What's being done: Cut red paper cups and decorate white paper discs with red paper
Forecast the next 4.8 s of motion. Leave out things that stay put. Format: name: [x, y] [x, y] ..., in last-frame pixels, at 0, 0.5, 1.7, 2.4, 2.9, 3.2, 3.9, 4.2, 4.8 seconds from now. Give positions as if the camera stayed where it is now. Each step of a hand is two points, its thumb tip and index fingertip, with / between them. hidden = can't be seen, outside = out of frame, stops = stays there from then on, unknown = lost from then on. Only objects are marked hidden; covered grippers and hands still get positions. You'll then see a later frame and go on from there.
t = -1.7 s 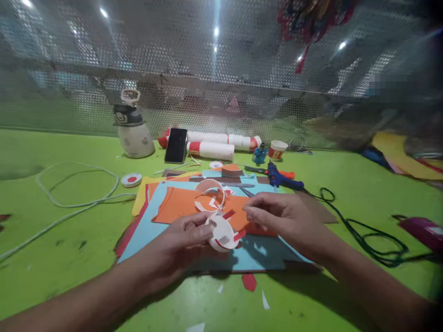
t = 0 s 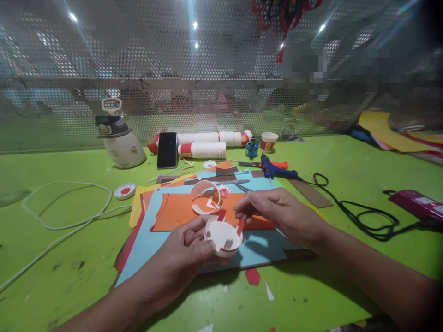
white paper cup base with red tabs: [224, 237] [228, 247] [233, 256] [233, 257] [233, 257] [233, 253] [223, 237] [219, 228] [218, 252]
left hand: [218, 243]/[227, 225] [223, 252]/[233, 237] [229, 266]/[234, 244] [228, 267]/[231, 247] [228, 266]/[229, 245] [225, 263]/[231, 244] [223, 251]/[224, 222] [211, 227]/[224, 223] [209, 223]/[231, 246]
right hand: [247, 197]/[236, 215] [237, 224]/[235, 224] [238, 231]/[246, 242] [238, 231]/[248, 241] [237, 230]/[245, 239] [235, 223]/[236, 229] [243, 202]/[243, 224] [245, 204]/[236, 223] [238, 230]/[231, 232]

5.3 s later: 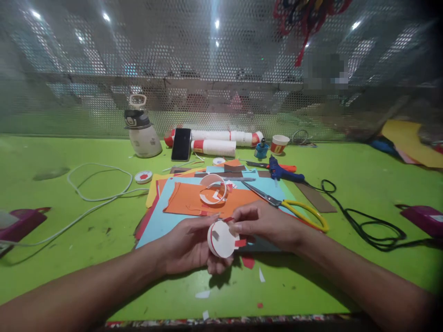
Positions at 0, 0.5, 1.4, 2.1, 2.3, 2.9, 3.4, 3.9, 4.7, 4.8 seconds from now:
white paper cup base with red tabs: [221, 239] [229, 222] [220, 231] [218, 236] stops
left hand: [218, 215]/[234, 245] [213, 213]/[230, 212] [231, 219]/[230, 219] [229, 223]/[224, 225] [229, 222]/[224, 224] [229, 223]/[225, 227] [229, 224]/[227, 230] [230, 228]/[221, 222] [231, 228]/[224, 215] [232, 226]/[223, 215]
right hand: [230, 231]/[232, 233] [237, 215]/[238, 220] [225, 225]/[231, 231] [224, 225]/[229, 230] [225, 225]/[229, 231] [225, 224]/[229, 230] [222, 221]/[231, 230] [225, 223]/[228, 227] [221, 228]/[218, 213] [219, 230]/[219, 214]

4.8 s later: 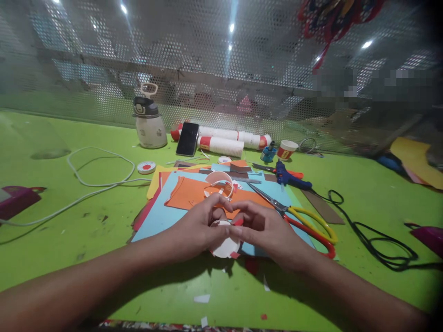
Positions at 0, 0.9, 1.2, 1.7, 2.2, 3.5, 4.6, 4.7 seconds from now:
white paper cup base with red tabs: [226, 239] [221, 220] [220, 224] [225, 236] [229, 243] [223, 247] [224, 232] [226, 235]
left hand: [241, 227]/[231, 214] [231, 207]/[230, 205] [229, 207]/[229, 211] [234, 219]/[232, 225] [238, 225]/[234, 227] [238, 243]/[236, 220] [231, 216]/[234, 220] [232, 218]/[232, 222]
right hand: [228, 229]/[226, 213] [227, 221]/[230, 205] [230, 218]/[231, 214] [231, 217]/[235, 226] [237, 222]/[239, 223] [232, 232]/[236, 238] [234, 225]/[242, 238] [232, 221]/[241, 230]

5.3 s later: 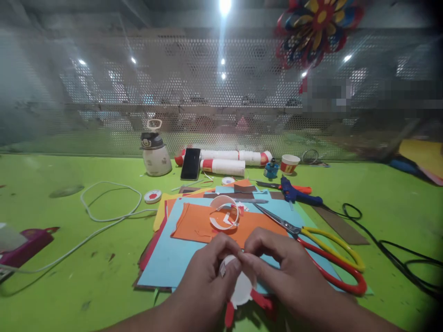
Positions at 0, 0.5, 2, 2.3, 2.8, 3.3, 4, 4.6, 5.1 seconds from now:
white paper cup base with red tabs: [237, 280] [239, 283] [235, 273] [233, 270] [237, 252] [231, 261] [238, 281] [240, 291] [230, 263]
left hand: [245, 256]/[241, 264] [245, 260]/[245, 269] [246, 253]/[235, 255] [244, 249]/[234, 253] [243, 256]/[237, 236] [234, 244]/[235, 246] [242, 262]/[238, 262] [244, 270]/[243, 265] [236, 244]/[223, 241]
right hand: [240, 252]/[252, 269] [239, 253]/[250, 265] [244, 243]/[242, 250] [240, 241]/[242, 250] [242, 240]/[243, 230] [239, 256]/[238, 240] [242, 256]/[247, 271] [244, 271]/[246, 260] [245, 241]/[245, 253]

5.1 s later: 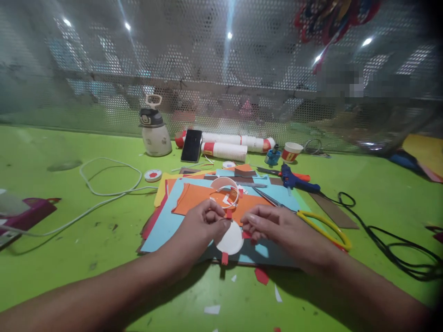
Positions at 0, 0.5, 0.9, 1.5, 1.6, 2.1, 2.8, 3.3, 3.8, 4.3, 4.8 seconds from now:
white paper cup base with red tabs: [229, 237] [232, 225] [242, 225] [243, 215] [244, 214] [242, 222] [233, 214] [237, 217] [233, 219] [233, 214] [228, 207]
left hand: [236, 221]/[223, 218] [232, 218]/[224, 213] [236, 216]/[240, 221] [237, 210]/[237, 218] [237, 210]/[239, 218] [234, 218]/[248, 209] [224, 209]/[238, 208] [230, 209]/[241, 206] [228, 211]/[242, 206] [225, 211]/[237, 200] [218, 202]/[230, 195]
right hand: [245, 217]/[244, 229] [238, 222]/[237, 208] [251, 222]/[241, 213] [257, 202]/[259, 223] [257, 209]/[259, 227] [259, 209]/[252, 235] [248, 189]/[246, 207] [263, 198]/[255, 205] [266, 199]/[257, 202] [267, 208]/[257, 201] [261, 215]/[250, 200]

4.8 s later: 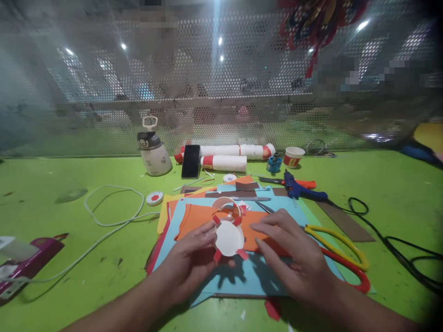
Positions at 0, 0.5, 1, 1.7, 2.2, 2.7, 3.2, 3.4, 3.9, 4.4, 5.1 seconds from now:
white paper cup base with red tabs: [229, 238] [228, 237] [226, 236] [235, 254] [235, 255] [232, 243] [228, 235] [229, 235] [228, 236] [228, 239] outside
left hand: [218, 232]/[230, 223] [218, 232]/[227, 223] [217, 230]/[223, 219] [227, 246]/[236, 238] [230, 249]/[239, 238] [224, 239]/[227, 227] [220, 230]/[231, 220] [218, 230]/[229, 222] [220, 230]/[232, 219] [218, 230]/[228, 224] [262, 328]/[267, 295]
right hand: [264, 244]/[250, 232] [251, 265]/[241, 226] [266, 231]/[254, 214] [266, 226]/[256, 224] [265, 223]/[255, 219] [266, 222]/[257, 222] [264, 240]/[253, 234] [261, 249]/[248, 240] [257, 255]/[239, 242] [263, 250]/[246, 227] [249, 200]/[246, 205]

